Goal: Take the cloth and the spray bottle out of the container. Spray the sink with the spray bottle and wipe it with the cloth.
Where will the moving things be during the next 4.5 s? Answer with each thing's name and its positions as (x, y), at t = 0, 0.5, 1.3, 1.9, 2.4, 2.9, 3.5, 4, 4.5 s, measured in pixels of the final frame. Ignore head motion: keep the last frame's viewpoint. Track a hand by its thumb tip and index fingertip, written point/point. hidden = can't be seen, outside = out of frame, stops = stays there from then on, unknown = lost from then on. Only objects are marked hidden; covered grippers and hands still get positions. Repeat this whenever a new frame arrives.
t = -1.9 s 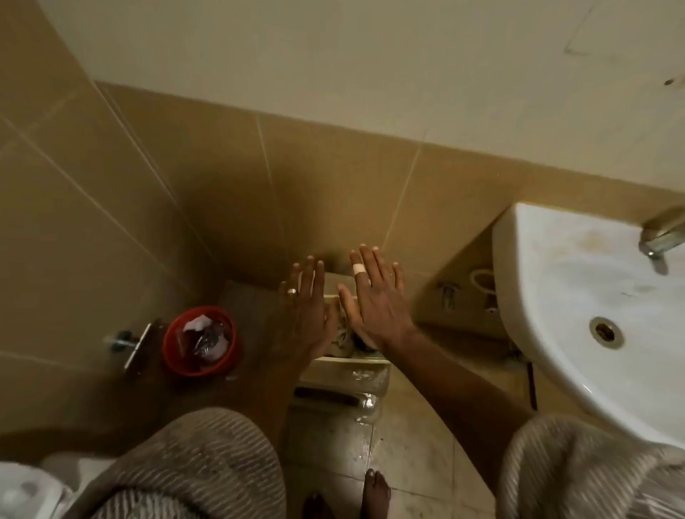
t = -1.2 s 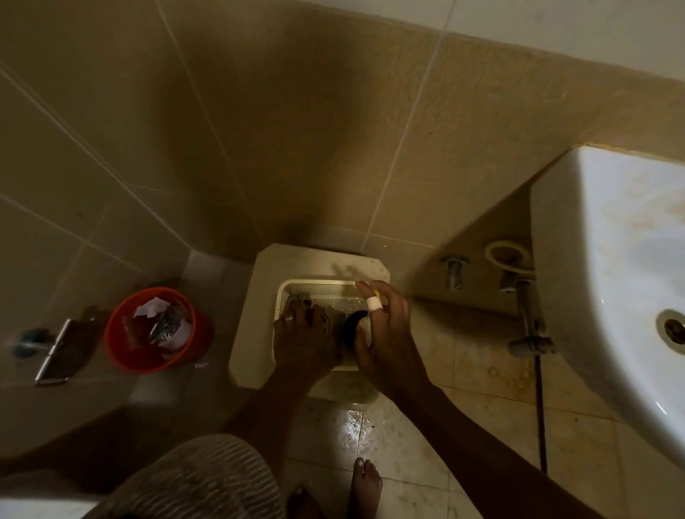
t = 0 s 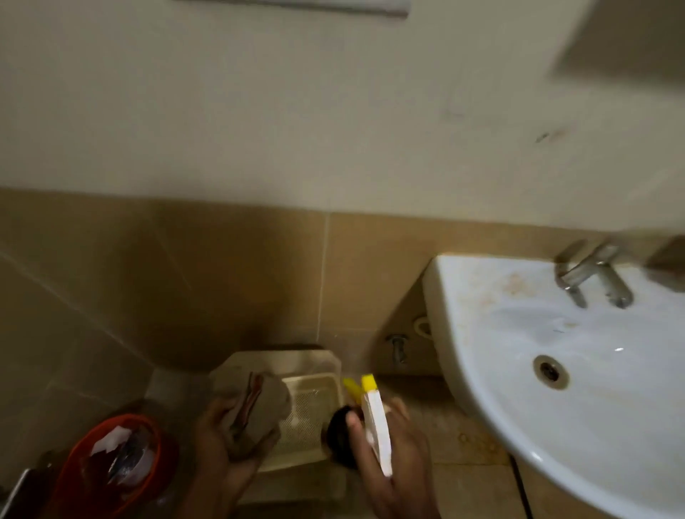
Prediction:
beige cloth with red stripe: (309, 427) (470, 510) (502, 331) (522, 251) (558, 260) (564, 279) (517, 293) (501, 349) (590, 406)
black spray bottle with yellow trigger: (412, 471) outside outside outside outside outside outside outside outside

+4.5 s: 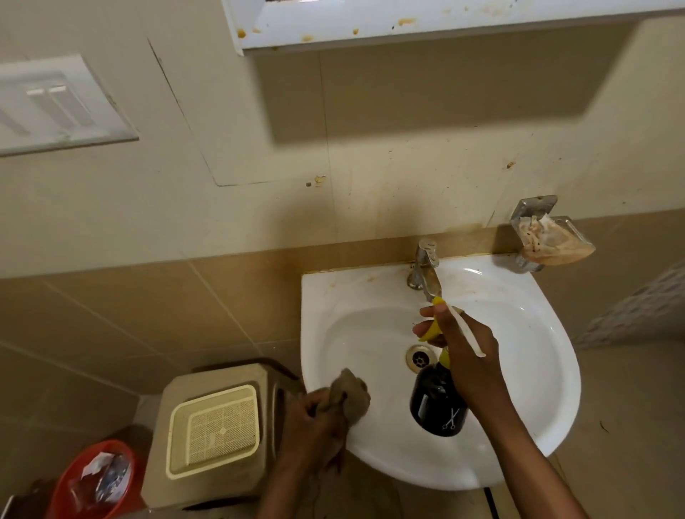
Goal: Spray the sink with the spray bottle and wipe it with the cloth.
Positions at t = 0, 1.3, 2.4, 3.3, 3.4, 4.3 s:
beige cloth with red stripe: (348, 397) (387, 270) (312, 296) (341, 407) (337, 349) (339, 355)
black spray bottle with yellow trigger: (439, 385) (434, 361) (412, 355) (411, 361) (425, 357) (433, 359)
left hand: (352, 412)/(356, 405) (386, 287)/(390, 267) (320, 308)/(306, 289) (354, 408)/(340, 378) (349, 362)/(333, 331) (337, 376)/(339, 348)
right hand: (440, 303)/(421, 318) (447, 294)/(424, 299) (405, 286)/(390, 298) (412, 284)/(392, 301) (428, 279)/(406, 298) (436, 283)/(414, 296)

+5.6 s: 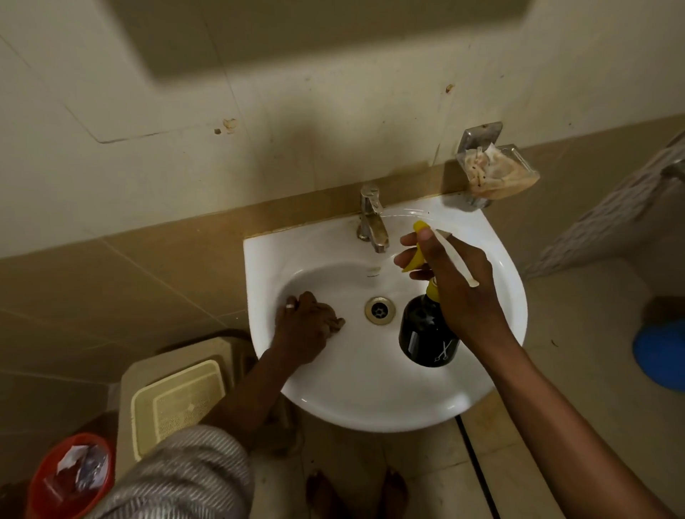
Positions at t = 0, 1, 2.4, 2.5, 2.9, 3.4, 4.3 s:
beige cloth with red stripe: (330, 323) (282, 351) (343, 302) (349, 304) (374, 336) (467, 403) (433, 373)
black spray bottle with yellow trigger: (431, 315) (414, 307) (457, 389) (456, 383) (470, 396) (517, 334) (543, 353)
left hand: (328, 327)/(327, 322) (287, 360)/(287, 334) (339, 321)/(340, 295) (345, 322)/(348, 297) (385, 349)/(387, 337) (478, 393)/(493, 379) (432, 384)/(440, 369)
right hand: (428, 230)/(402, 247) (423, 207)/(390, 228) (401, 315)/(407, 332) (405, 313)/(407, 332) (417, 318)/(415, 336) (501, 245)/(482, 265) (535, 254)/(500, 274)

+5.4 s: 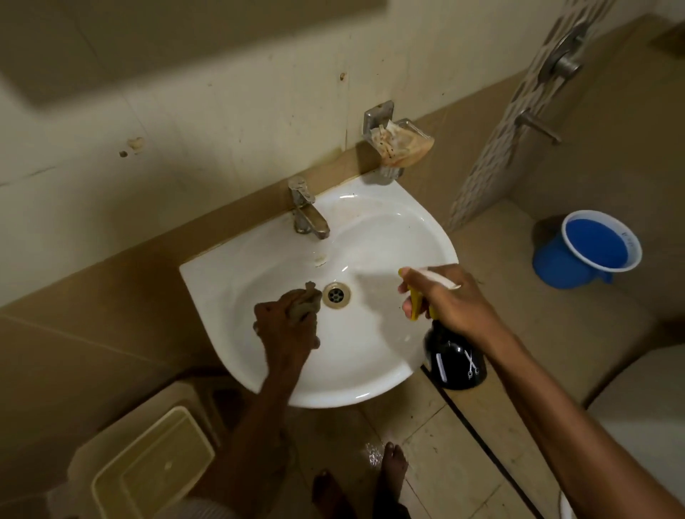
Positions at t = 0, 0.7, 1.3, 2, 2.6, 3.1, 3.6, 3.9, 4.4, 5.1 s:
beige cloth with red stripe: (304, 303) (352, 275) (455, 238) (361, 285) (453, 295) (362, 311) (433, 327) (457, 377) (339, 338) (434, 357)
black spray bottle with yellow trigger: (452, 344) (479, 345) (518, 305) (510, 321) (522, 310) (553, 322) (565, 329) (545, 329) (543, 341) (512, 340)
left hand: (314, 313)/(311, 297) (374, 278)/(355, 259) (463, 253)/(461, 228) (361, 301)/(372, 288) (458, 312)/(456, 288) (372, 315)/(374, 292) (443, 339)/(446, 313) (453, 396)/(471, 372) (349, 331)/(341, 342) (444, 372)/(450, 344)
right hand: (405, 269)/(402, 294) (448, 274)/(440, 296) (512, 234)/(489, 254) (521, 242)/(489, 259) (538, 226)/(507, 243) (579, 229)/(542, 245) (591, 231)/(556, 243) (569, 229)/(535, 243) (566, 242)/(541, 251) (522, 245)/(488, 264)

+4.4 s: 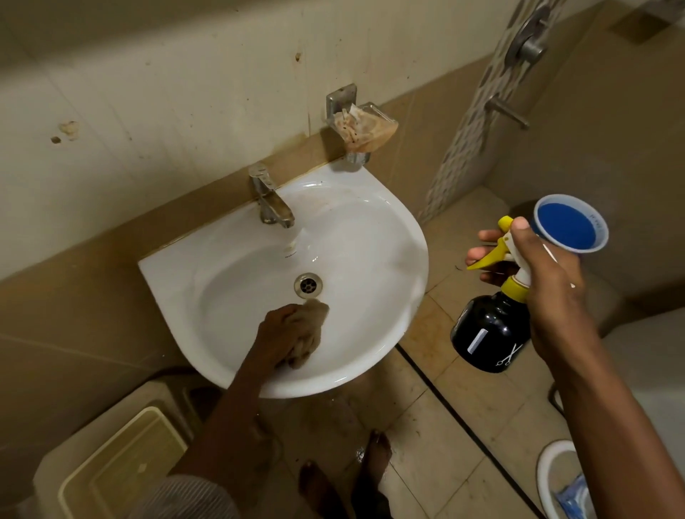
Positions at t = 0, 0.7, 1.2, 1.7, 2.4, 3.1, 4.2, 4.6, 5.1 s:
beige cloth with red stripe: (306, 327) (400, 341) (460, 259) (309, 219) (330, 175) (439, 237) (401, 204) (428, 301) (335, 219)
black spray bottle with yellow trigger: (496, 317) (470, 319) (534, 297) (405, 275) (450, 248) (493, 243) (496, 239) (479, 240) (482, 263)
left hand: (316, 320)/(309, 331) (410, 355)/(417, 327) (452, 276)/(468, 258) (330, 229)/(301, 215) (344, 196)/(333, 172) (444, 253)/(443, 241) (414, 216)/(417, 204) (420, 313)/(427, 302) (349, 215)/(341, 204)
right hand: (517, 218)/(491, 227) (477, 223)/(446, 244) (580, 193)/(512, 227) (373, 203)/(369, 233) (436, 185)/(419, 204) (501, 162)/(471, 192) (514, 164)/(481, 190) (487, 165)/(463, 188) (491, 184)/(466, 214)

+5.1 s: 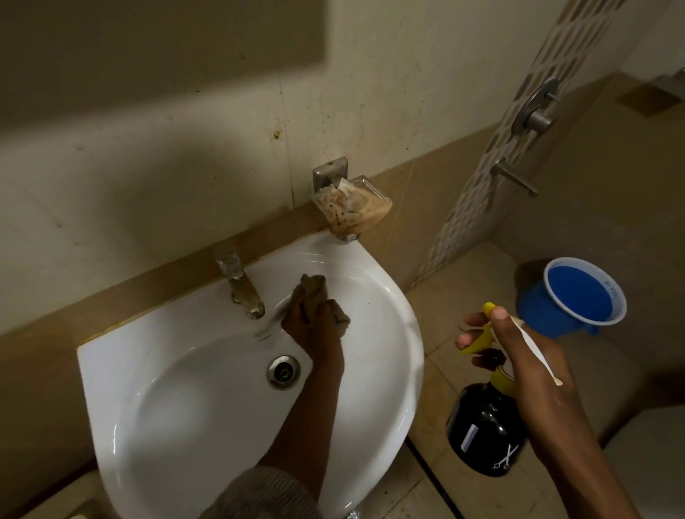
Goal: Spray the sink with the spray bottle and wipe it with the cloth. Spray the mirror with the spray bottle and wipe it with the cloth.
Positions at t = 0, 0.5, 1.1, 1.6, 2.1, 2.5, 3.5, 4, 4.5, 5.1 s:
beige cloth with red stripe: (317, 301) (390, 342) outside (337, 356) (285, 514) outside (334, 512) outside hidden hidden
black spray bottle with yellow trigger: (489, 411) (494, 401) (436, 418) (467, 436) (431, 456) (399, 490) outside outside hidden hidden
left hand: (333, 297)/(325, 284) (399, 345)/(398, 332) outside (338, 368)/(351, 348) outside/(292, 515) outside outside/(314, 494) unknown
right hand: (500, 306)/(468, 332) (512, 306)/(475, 320) (440, 307)/(412, 328) (478, 322)/(444, 343) (437, 333)/(406, 356) (401, 343)/(361, 380) (591, 427)/(540, 443) (465, 372)/(403, 400) unknown

